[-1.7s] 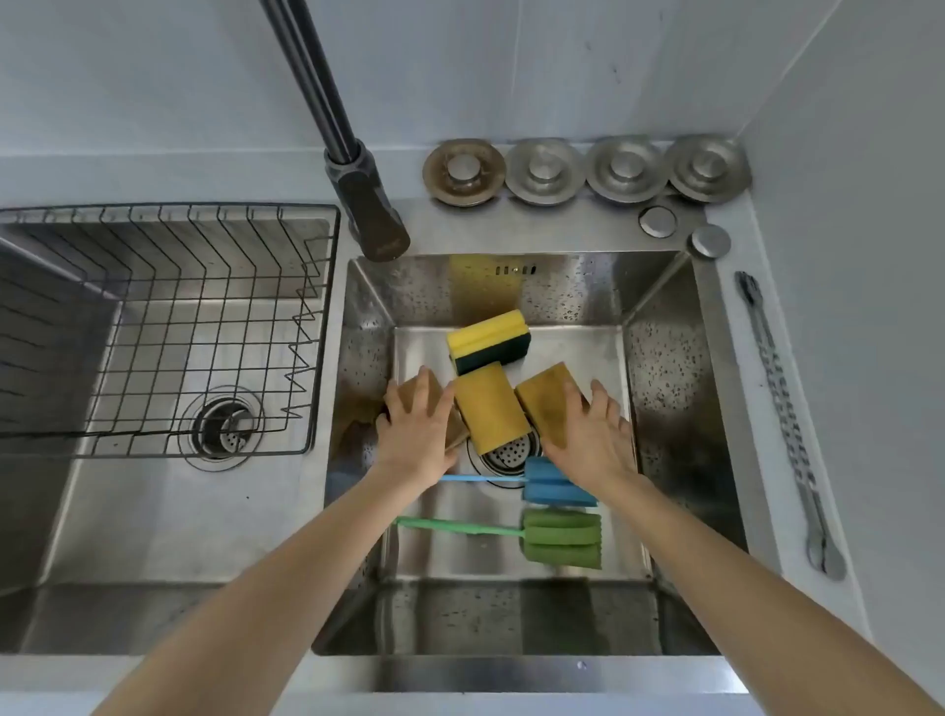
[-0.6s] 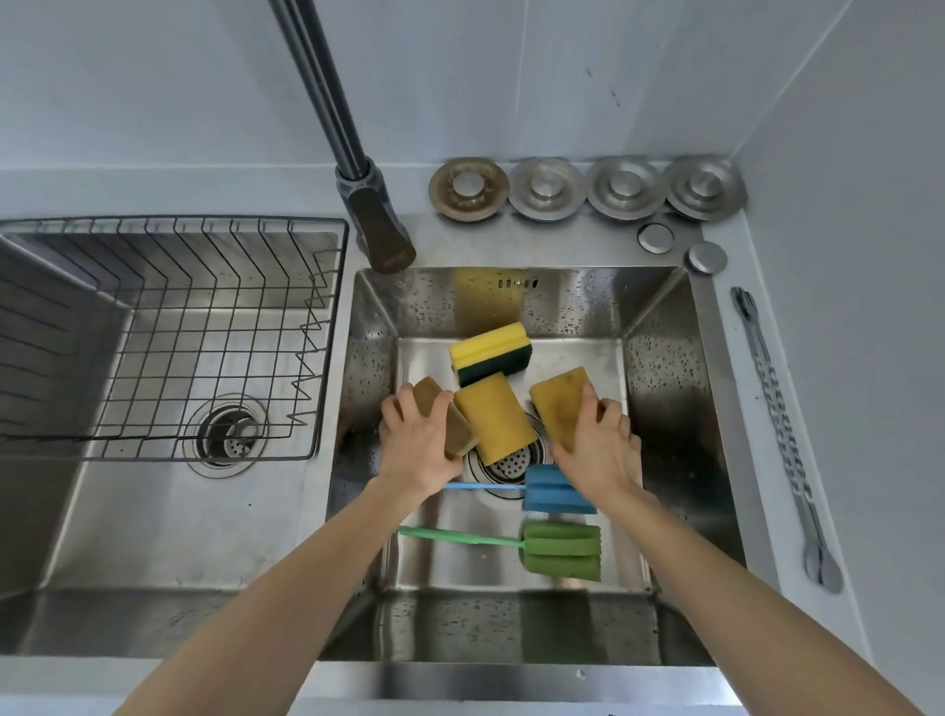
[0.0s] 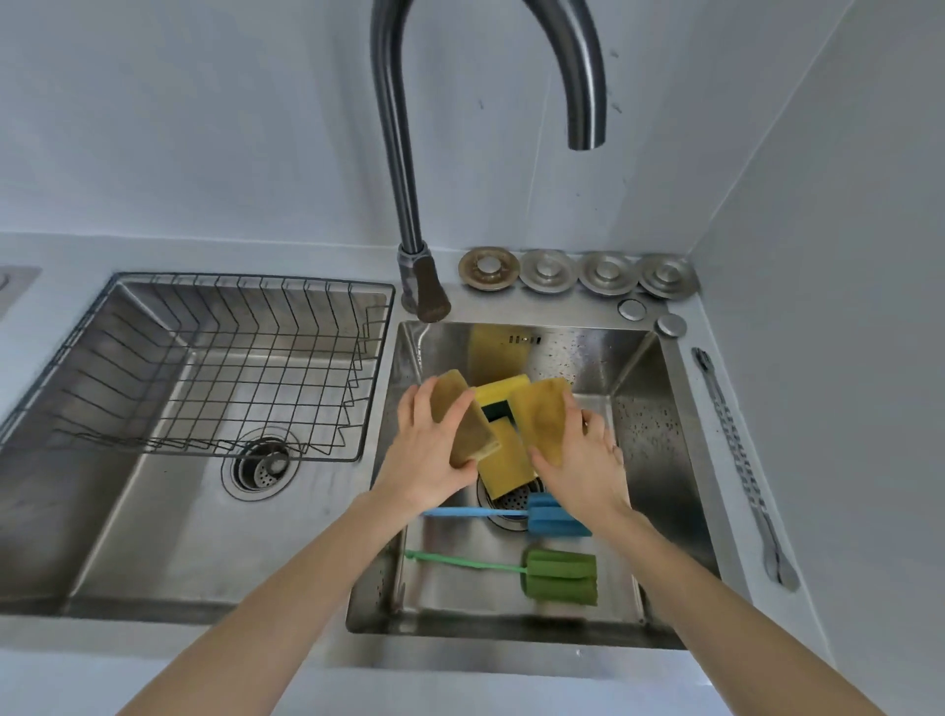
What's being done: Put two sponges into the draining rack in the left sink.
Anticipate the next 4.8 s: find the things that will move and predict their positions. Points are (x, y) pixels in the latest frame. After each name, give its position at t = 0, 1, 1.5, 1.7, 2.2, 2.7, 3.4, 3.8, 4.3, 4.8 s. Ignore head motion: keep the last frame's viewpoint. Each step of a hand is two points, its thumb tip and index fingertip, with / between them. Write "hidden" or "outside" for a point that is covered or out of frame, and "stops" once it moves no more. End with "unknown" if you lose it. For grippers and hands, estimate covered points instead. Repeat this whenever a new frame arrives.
brownish worn sponge: (462, 418) (212, 382) (202, 360) (224, 351) (263, 350) (275, 353) (271, 353) (283, 344) stops
stained yellow sponge: (543, 418) (310, 375) (288, 365) (292, 356) (316, 346) (324, 349) (326, 351) (340, 348) stops
left hand: (474, 455)/(468, 382) (234, 420)/(213, 339) (212, 396)/(213, 325) (227, 385)/(233, 321) (262, 382)/(276, 326) (273, 386)/(290, 332) (265, 386)/(264, 328) (274, 373)/(276, 322) (276, 371)/(275, 320) (259, 361)/(260, 307)
right hand: (526, 440)/(566, 382) (280, 398)/(331, 330) (257, 380)/(311, 331) (264, 369)/(316, 324) (288, 358)/(332, 325) (296, 359)/(341, 328) (320, 381)/(307, 329) (331, 380)/(321, 327) (319, 372)/(324, 324) (303, 367)/(319, 317)

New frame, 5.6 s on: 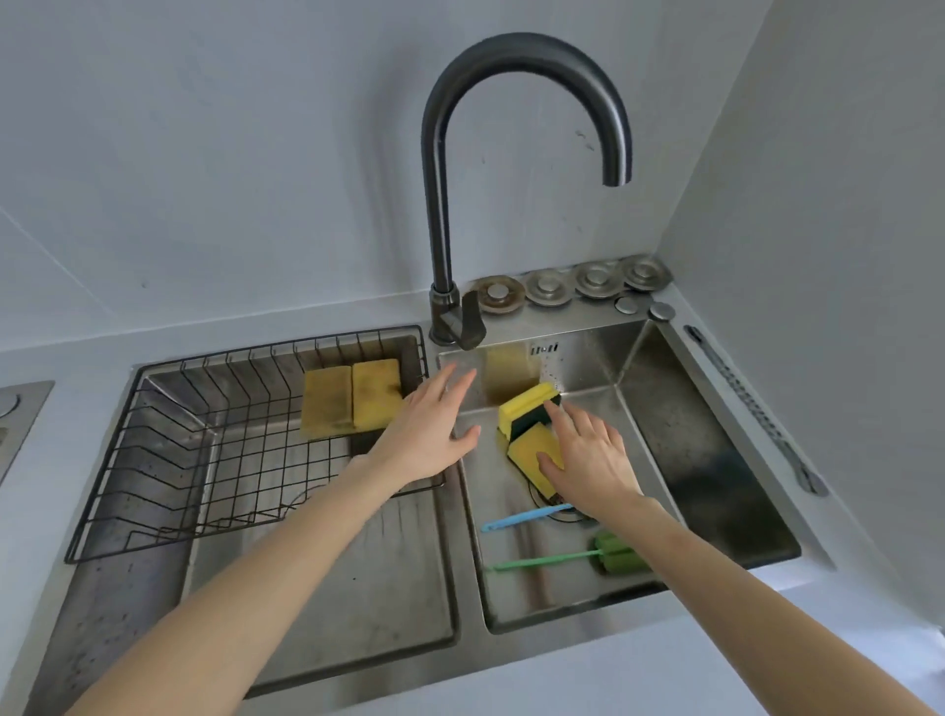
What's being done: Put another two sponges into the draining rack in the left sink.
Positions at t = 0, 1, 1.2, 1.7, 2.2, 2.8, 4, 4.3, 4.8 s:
bright yellow and green sponge: (529, 409) (529, 409) (529, 409) (528, 408) (532, 418) (530, 416) (476, 407) (411, 415) (273, 432)
yellow sponge: (536, 458) (536, 458) (536, 458) (541, 455) (547, 467) (551, 465) (553, 414) (492, 405) (378, 412)
left hand: (484, 423)/(476, 362) (535, 439)/(512, 392) (535, 432)/(512, 389) (529, 428)/(507, 393) (540, 433)/(517, 415) (541, 425)/(515, 412) (485, 422)/(458, 408) (416, 433)/(386, 423) (273, 454)/(235, 442)
right hand: (538, 446)/(550, 393) (562, 468)/(567, 426) (557, 469)/(565, 428) (546, 470)/(557, 434) (556, 480)/(565, 456) (566, 470)/(569, 450) (557, 424)/(574, 413) (499, 414)/(517, 403) (378, 422)/(410, 404)

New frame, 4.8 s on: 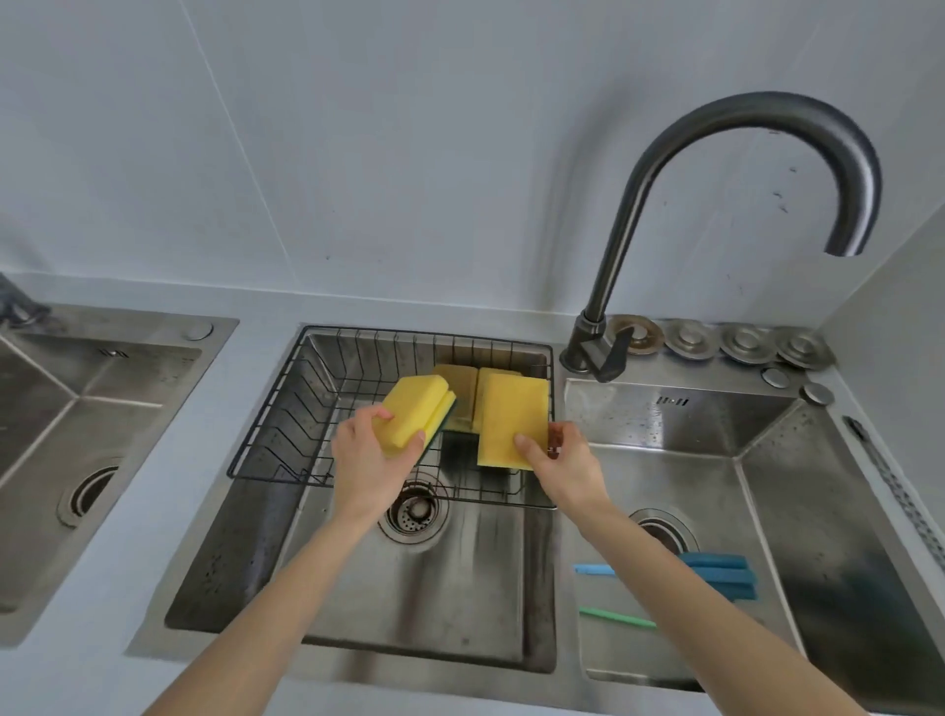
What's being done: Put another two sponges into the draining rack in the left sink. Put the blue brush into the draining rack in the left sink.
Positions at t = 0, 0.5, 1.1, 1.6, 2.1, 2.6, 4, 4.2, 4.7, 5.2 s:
bright yellow and green sponge: (415, 412) (340, 393) (338, 388) (342, 394) (346, 395) (349, 390) (362, 385) stops
yellow sponge: (514, 421) (431, 405) (402, 392) (392, 402) (395, 402) (402, 398) stops
left hand: (416, 433)/(386, 413) (340, 417)/(314, 397) (351, 402)/(325, 382) (358, 409)/(328, 391) (352, 430)/(342, 379) (341, 420)/(348, 371) (369, 416)/(362, 373) (372, 416)/(357, 371) (388, 402)/(371, 355) (496, 432)/(487, 377)
right hand: (515, 430)/(542, 421) (430, 411)/(461, 404) (399, 392)/(431, 393) (395, 406)/(414, 391) (400, 433)/(395, 380) (418, 423)/(403, 376) (405, 422)/(406, 376) (403, 420)/(407, 375) (438, 418)/(444, 367) (556, 459)/(565, 409)

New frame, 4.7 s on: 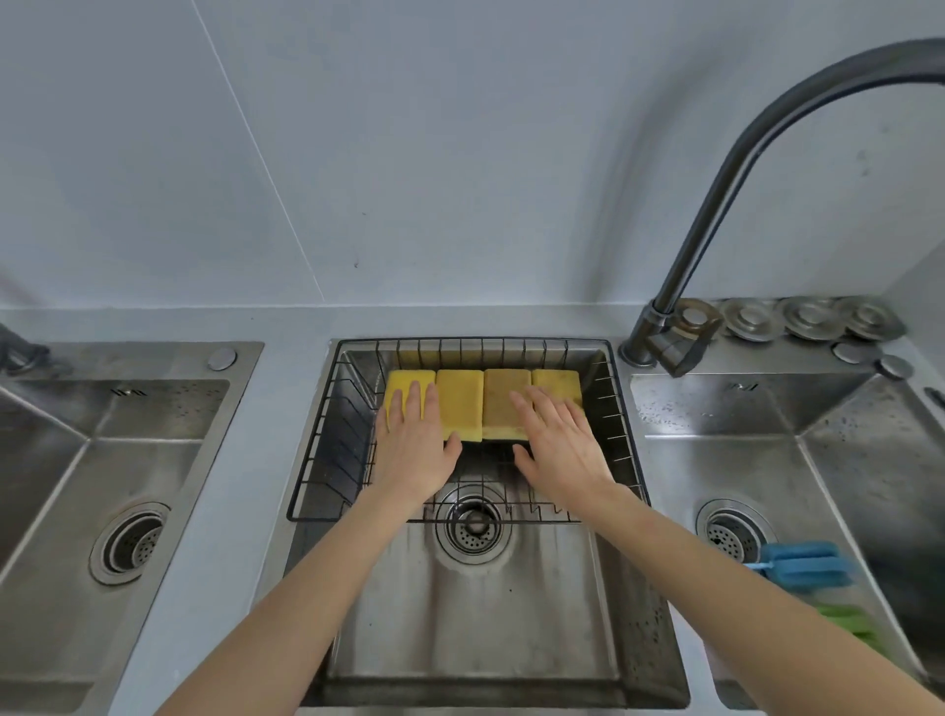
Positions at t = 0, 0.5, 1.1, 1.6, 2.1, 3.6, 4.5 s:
blue sponge brush: (774, 565) (774, 565) (774, 565) (774, 565) (765, 564) (825, 471) (665, 455)
left hand: (456, 425)/(428, 373) (590, 450)/(568, 389) (745, 481)/(724, 424) (738, 529)/(714, 485) (706, 574)/(688, 552) (830, 439)/(820, 433) (666, 519)/(630, 454)
right hand: (513, 437)/(512, 380) (654, 472)/(656, 415) (787, 509)/(785, 454) (787, 543)/(769, 497) (786, 565)/(759, 521) (812, 484)/(794, 459) (683, 433)/(677, 425)

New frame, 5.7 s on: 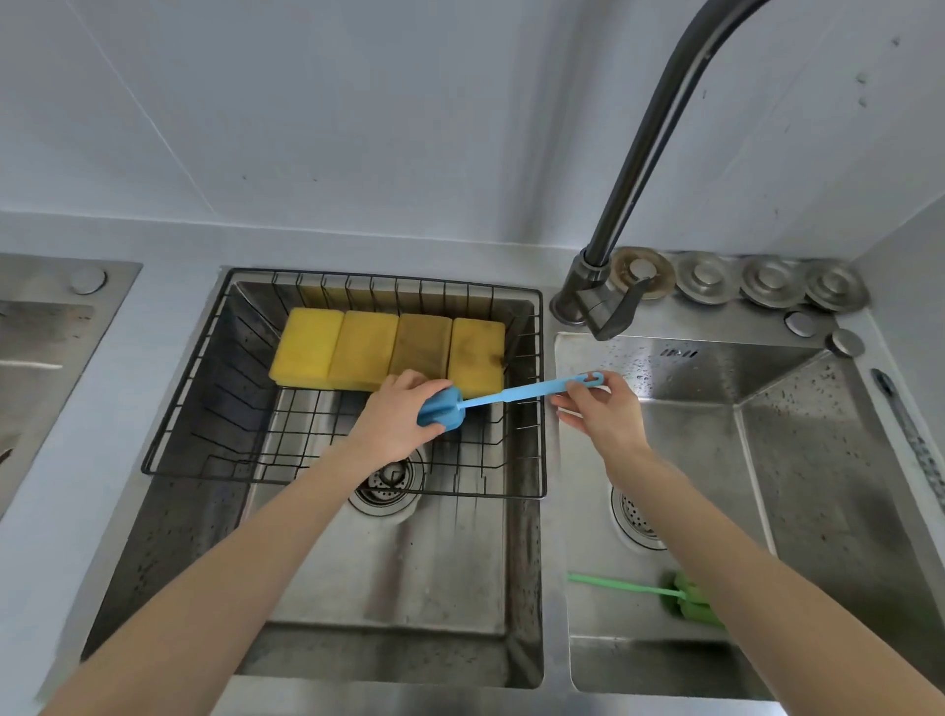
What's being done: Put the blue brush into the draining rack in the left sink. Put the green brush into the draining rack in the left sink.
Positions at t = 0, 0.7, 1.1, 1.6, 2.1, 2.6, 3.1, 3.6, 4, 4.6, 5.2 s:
green sponge brush: (667, 592) (667, 592) (667, 592) (667, 592) (667, 592) (668, 592) (707, 565) (711, 523) (673, 482) (553, 422) (471, 402)
left hand: (444, 420)/(450, 373) (443, 429)/(432, 370) (499, 429)/(503, 384) (650, 500)/(661, 460) (655, 578)/(651, 535) (622, 595)/(621, 570) (644, 565)/(646, 550) (654, 516)/(648, 495) (603, 482)/(606, 455) (480, 439)/(431, 330) (433, 451)/(413, 383)
right hand: (571, 380)/(581, 370) (577, 396)/(595, 378) (625, 444)/(627, 422) (682, 531)/(673, 496) (695, 601)/(673, 550) (700, 609)/(672, 567) (740, 574)/(701, 529) (727, 538)/(698, 488) (645, 485)/(625, 444) (537, 414)/(530, 398) (513, 373)/(509, 373)

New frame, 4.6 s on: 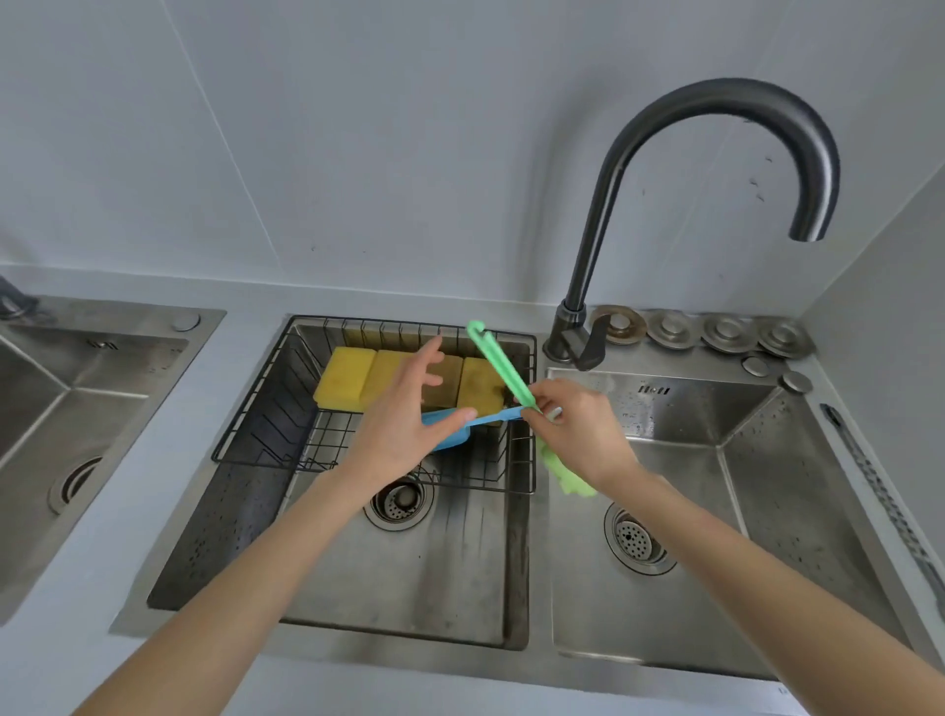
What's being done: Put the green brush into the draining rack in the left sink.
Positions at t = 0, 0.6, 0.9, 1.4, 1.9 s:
green sponge brush: (533, 410) (474, 404) (476, 432) (475, 451) (474, 451)
left hand: (476, 416)/(445, 338) (443, 447)/(429, 395) (432, 456)/(427, 412) (433, 467)/(427, 432) (435, 468)/(424, 424)
right hand: (521, 404)/(516, 394) (505, 379)/(502, 378) (553, 408)/(554, 409) (557, 435)/(565, 437) (553, 434)/(572, 427)

